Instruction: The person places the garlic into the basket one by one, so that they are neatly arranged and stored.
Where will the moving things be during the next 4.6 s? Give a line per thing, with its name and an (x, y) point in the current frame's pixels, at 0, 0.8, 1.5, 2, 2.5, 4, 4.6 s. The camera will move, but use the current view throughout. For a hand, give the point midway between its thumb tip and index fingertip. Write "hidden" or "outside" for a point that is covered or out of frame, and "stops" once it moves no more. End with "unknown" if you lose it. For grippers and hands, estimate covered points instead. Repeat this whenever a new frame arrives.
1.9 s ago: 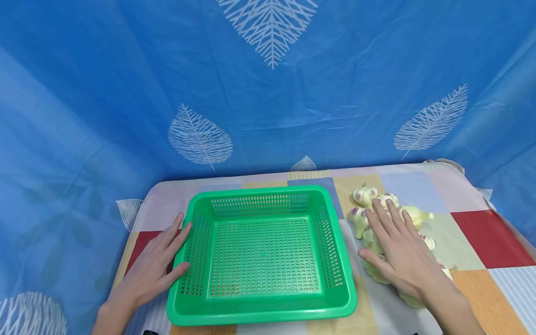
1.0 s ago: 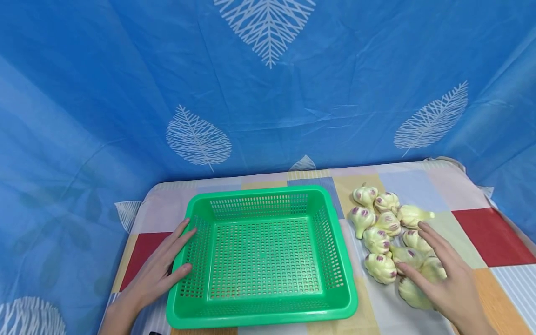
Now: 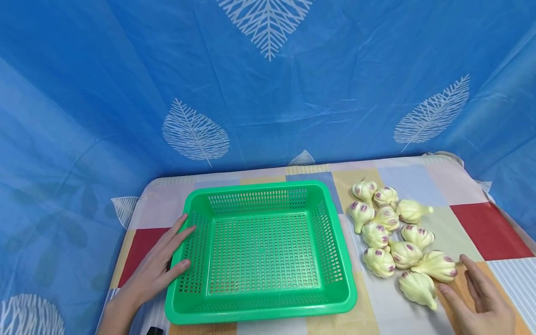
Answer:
garlic bulb with purple streaks: (438, 266) (438, 266) (438, 266) (438, 266) (434, 262) (426, 245) (360, 228)
right hand: (459, 272) (459, 276) (459, 273) (453, 267) (441, 260) (438, 242) (368, 226)

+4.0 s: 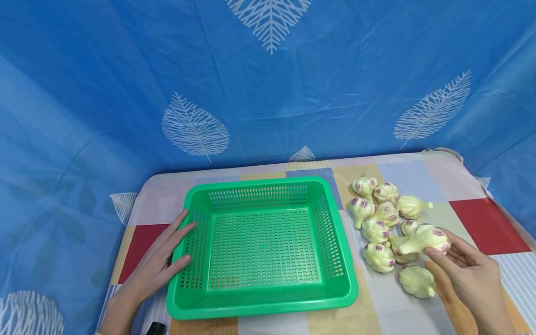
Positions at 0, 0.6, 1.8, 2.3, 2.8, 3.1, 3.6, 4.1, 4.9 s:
garlic bulb with purple streaks: (427, 240) (362, 224) (291, 217) (265, 218) (245, 224) (234, 224) (219, 225) (214, 220) (214, 221)
right hand: (438, 238) (369, 222) (293, 215) (262, 218) (242, 226) (232, 227) (215, 225) (215, 223) (215, 217)

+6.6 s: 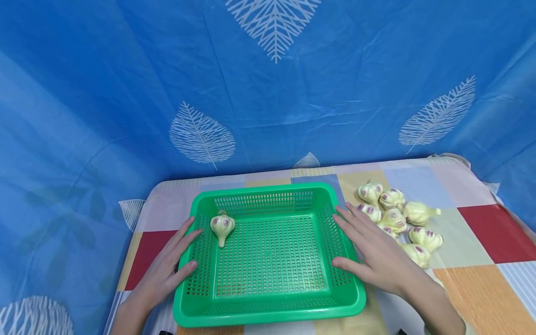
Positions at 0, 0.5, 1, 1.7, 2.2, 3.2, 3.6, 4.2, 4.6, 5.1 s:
pale garlic bulb: (427, 286) (427, 286) (427, 286) (427, 286) (425, 287) (436, 275) (406, 251) (357, 235) (319, 222) (273, 215)
right hand: (336, 237) (385, 250) (435, 265) (440, 296) (429, 286) (439, 269) (409, 247) (359, 232) (319, 221) (270, 217)

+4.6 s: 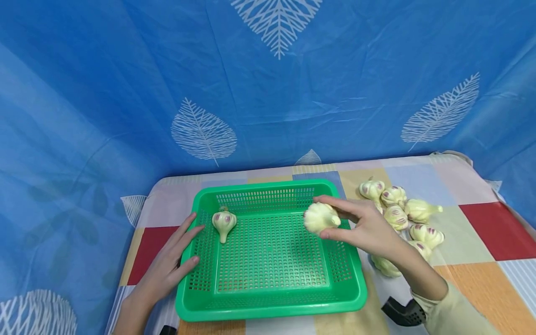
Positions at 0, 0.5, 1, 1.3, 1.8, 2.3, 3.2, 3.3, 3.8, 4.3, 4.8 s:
pale garlic bulb: (321, 219) (275, 212) (253, 223) (247, 223) (244, 225) (247, 223) stops
right hand: (320, 217) (272, 214) (250, 232) (243, 232) (241, 232) (242, 228) (259, 215) (265, 214) (312, 217) (346, 233) (407, 250)

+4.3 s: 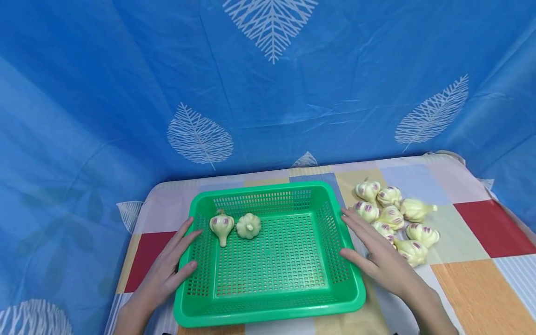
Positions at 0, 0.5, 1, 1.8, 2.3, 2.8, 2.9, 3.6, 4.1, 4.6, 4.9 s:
garlic bulb with purple streaks: (423, 234) (423, 234) (423, 234) (423, 234) (422, 232) (427, 234) (431, 234) (426, 223) (398, 211) (359, 206) (333, 207)
right hand: (343, 233) (404, 249) (453, 255) (432, 231) (426, 229) (431, 231) (435, 231) (432, 219) (403, 209) (361, 205) (334, 204)

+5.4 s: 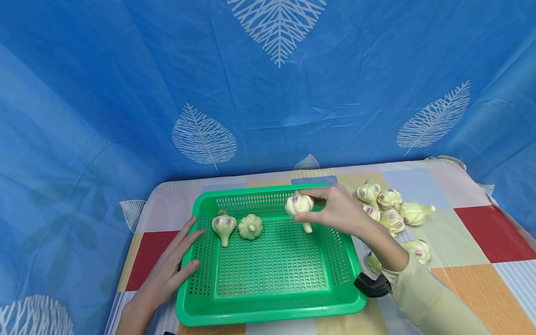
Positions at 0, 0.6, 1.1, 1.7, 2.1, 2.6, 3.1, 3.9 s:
garlic bulb with purple streaks: (300, 207) (272, 217) (267, 223) stops
right hand: (297, 208) (273, 224) (267, 230) (266, 226) (270, 227) (289, 224) (332, 224) (404, 250)

